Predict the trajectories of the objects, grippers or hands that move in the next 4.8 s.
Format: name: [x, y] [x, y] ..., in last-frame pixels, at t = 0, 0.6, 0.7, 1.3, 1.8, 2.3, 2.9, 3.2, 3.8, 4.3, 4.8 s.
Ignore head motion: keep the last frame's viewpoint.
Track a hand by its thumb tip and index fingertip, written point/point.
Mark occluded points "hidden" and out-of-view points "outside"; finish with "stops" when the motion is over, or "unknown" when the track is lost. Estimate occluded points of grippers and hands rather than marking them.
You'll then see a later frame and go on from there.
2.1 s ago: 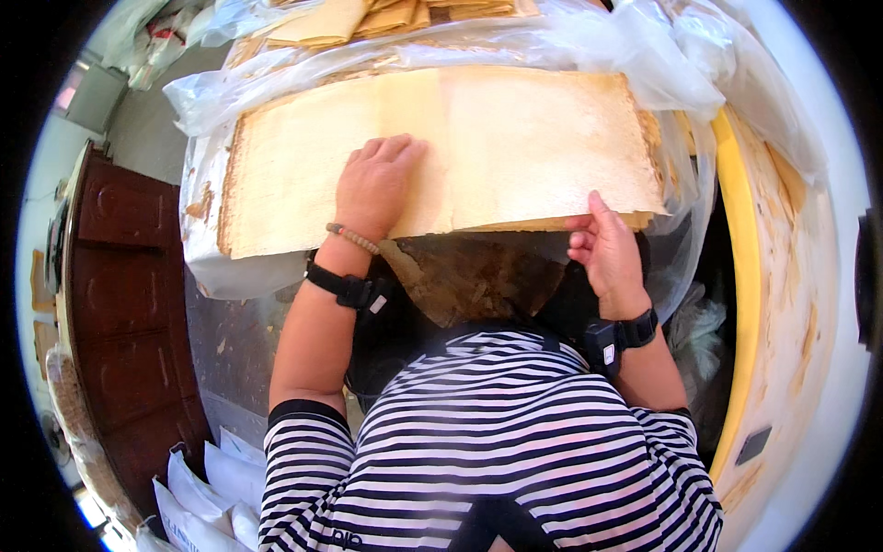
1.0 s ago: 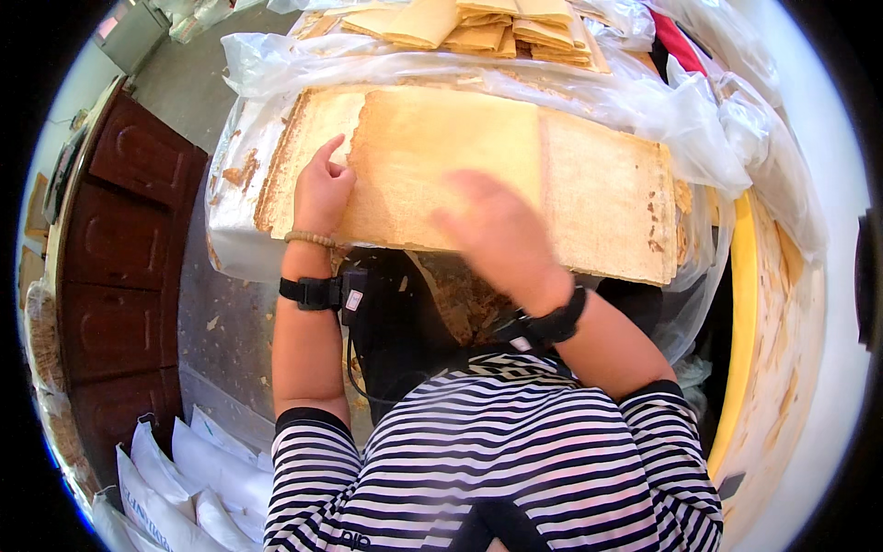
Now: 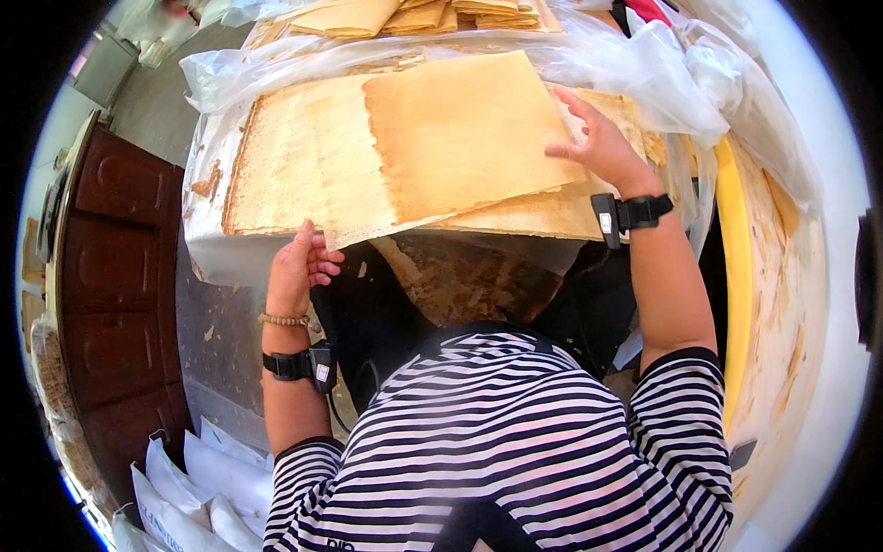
thin yellow tofu skin sheet: [448, 145] [457, 150] [462, 158] [541, 187] [542, 151] [538, 150] [543, 195] [534, 190] [526, 177] [522, 191] [522, 181]
left hand: [304, 217]/[329, 239] [368, 246]/[382, 257] [409, 269]/[418, 281] [431, 212]/[482, 188] [480, 165]/[465, 158] [530, 217]/[532, 160] [462, 227]/[489, 213] [451, 219]/[456, 205] [452, 184]/[437, 131] [547, 248]/[541, 180] [529, 242]/[525, 173]
right hand: [550, 140]/[563, 90] [515, 229]/[497, 164] [487, 244]/[468, 198] [599, 261]/[586, 240] [598, 178]/[595, 179] [594, 175]/[610, 171] [607, 232]/[606, 221] [604, 198]/[603, 189] [586, 165]/[593, 167] [580, 173]/[587, 167] [535, 190]/[537, 153]

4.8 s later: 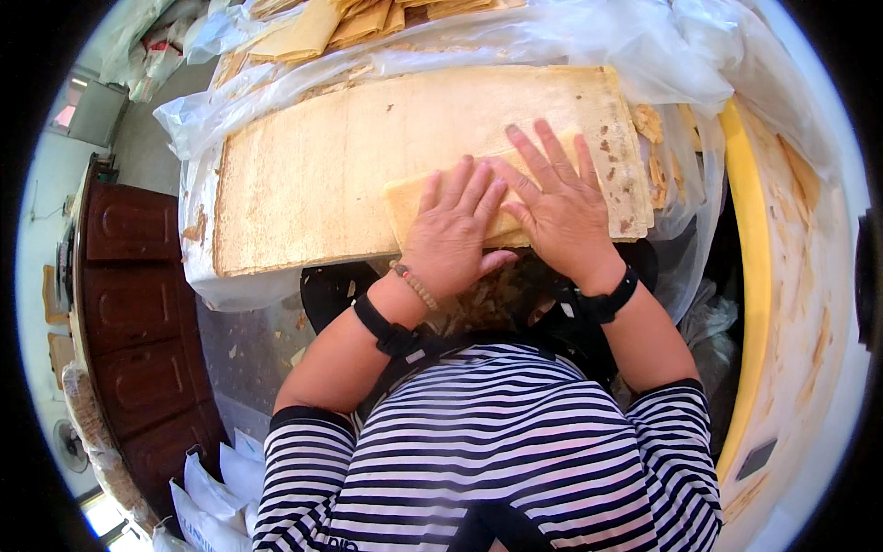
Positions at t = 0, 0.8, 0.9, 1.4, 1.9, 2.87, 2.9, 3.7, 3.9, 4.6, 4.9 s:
thin yellow tofu skin sheet: [490, 190] [497, 172] [476, 114] outside outside stops
thin yellow tofu skin sheet: [407, 149] [407, 149] [407, 149] [407, 149] [407, 149] [466, 153] [464, 152] [430, 158] [423, 151] [432, 149] [436, 105]
left hand: [511, 251]/[497, 177] [407, 210]/[423, 182] [385, 154]/[391, 131] [340, 15]/[316, 24] [554, 233]/[568, 190] [542, 202]/[546, 188] [543, 202]/[547, 190] [543, 218]/[542, 214] [552, 208]/[553, 196] [552, 180]/[546, 183] [507, 112]/[500, 101]
right hand: [506, 198]/[504, 156] [561, 174]/[567, 131] [609, 153]/[610, 122] [583, 182]/[586, 154] [698, 183]/[676, 169] [616, 254]/[605, 245] [589, 261]/[582, 252] [566, 251]/[573, 225] [562, 244]/[567, 220] [563, 216]/[570, 200] [550, 198]/[563, 166]

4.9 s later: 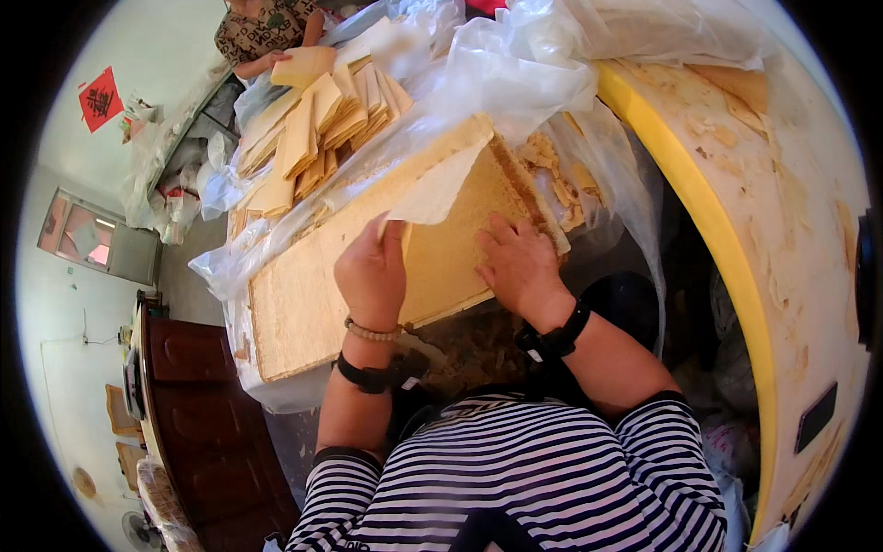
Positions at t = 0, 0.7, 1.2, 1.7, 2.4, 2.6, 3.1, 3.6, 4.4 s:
thin yellow tofu skin sheet: [373, 228] [377, 235] [365, 239] [357, 279] [333, 292] [320, 292] [263, 232] [335, 304] [360, 292]
left hand: [395, 225]/[390, 217] [403, 237]/[401, 227] [353, 242]/[353, 230] [463, 323]/[467, 303] [415, 329]/[395, 309] [389, 317]/[374, 298] [324, 291]/[312, 277] [263, 388]/[275, 361] [288, 375]/[289, 368]
right hand: [484, 265]/[485, 232] [470, 197]/[467, 169] [468, 198]/[468, 174] [431, 317]/[427, 293] [425, 229]/[422, 239] [336, 215]/[347, 224] [237, 68]/[240, 99] [509, 242]/[502, 244] [556, 213]/[552, 200]

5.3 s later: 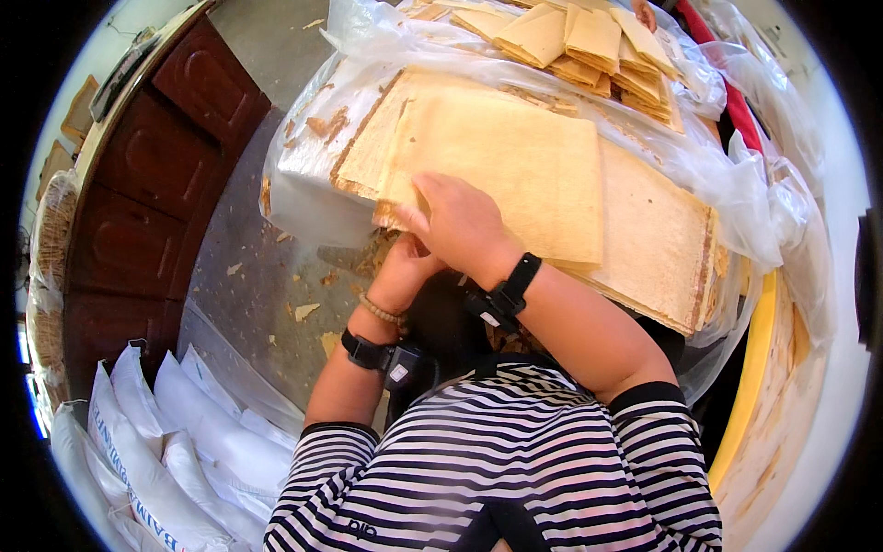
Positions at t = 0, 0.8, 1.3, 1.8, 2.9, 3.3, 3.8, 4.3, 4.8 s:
thin yellow tofu skin sheet: [499, 172] [614, 226] [642, 226] [631, 216] [642, 211] [640, 212] [644, 211] [645, 208] [630, 256]
left hand: [451, 253]/[452, 231] [494, 250]/[536, 225] [580, 226]/[572, 226] [587, 191]/[574, 164] [608, 243]/[641, 228] [604, 234]/[635, 231] [608, 233]/[635, 228] [603, 224]/[632, 223] [572, 261]/[600, 266]
right hand: [414, 207]/[416, 180] [649, 309]/[637, 293] [673, 279]/[669, 278] [666, 246]/[665, 255] [672, 280]/[673, 276] [668, 268]/[681, 257] [650, 282]/[669, 255] [657, 280]/[663, 254] [660, 313]/[654, 295]

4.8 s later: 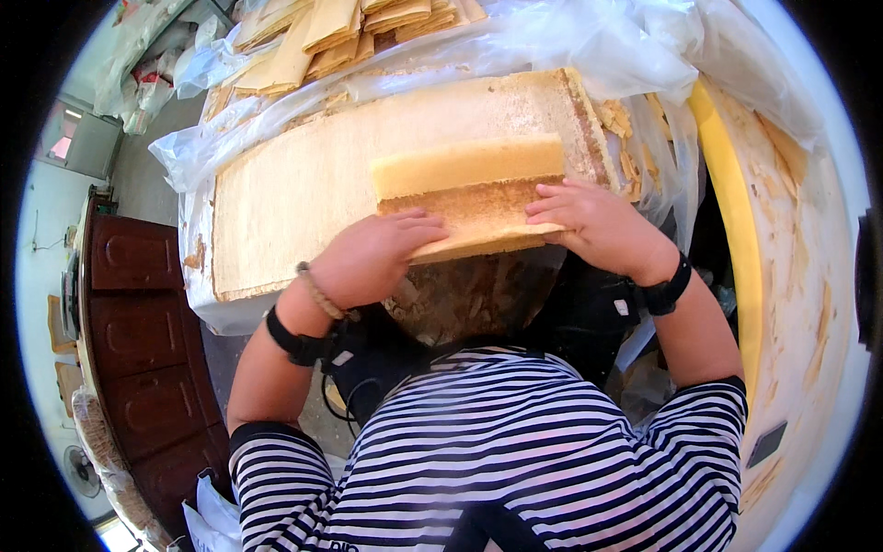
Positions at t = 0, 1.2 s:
left hand: [407, 246]/[443, 228] [396, 182]/[380, 201]
right hand: [556, 229]/[536, 215] [554, 142]/[561, 155]

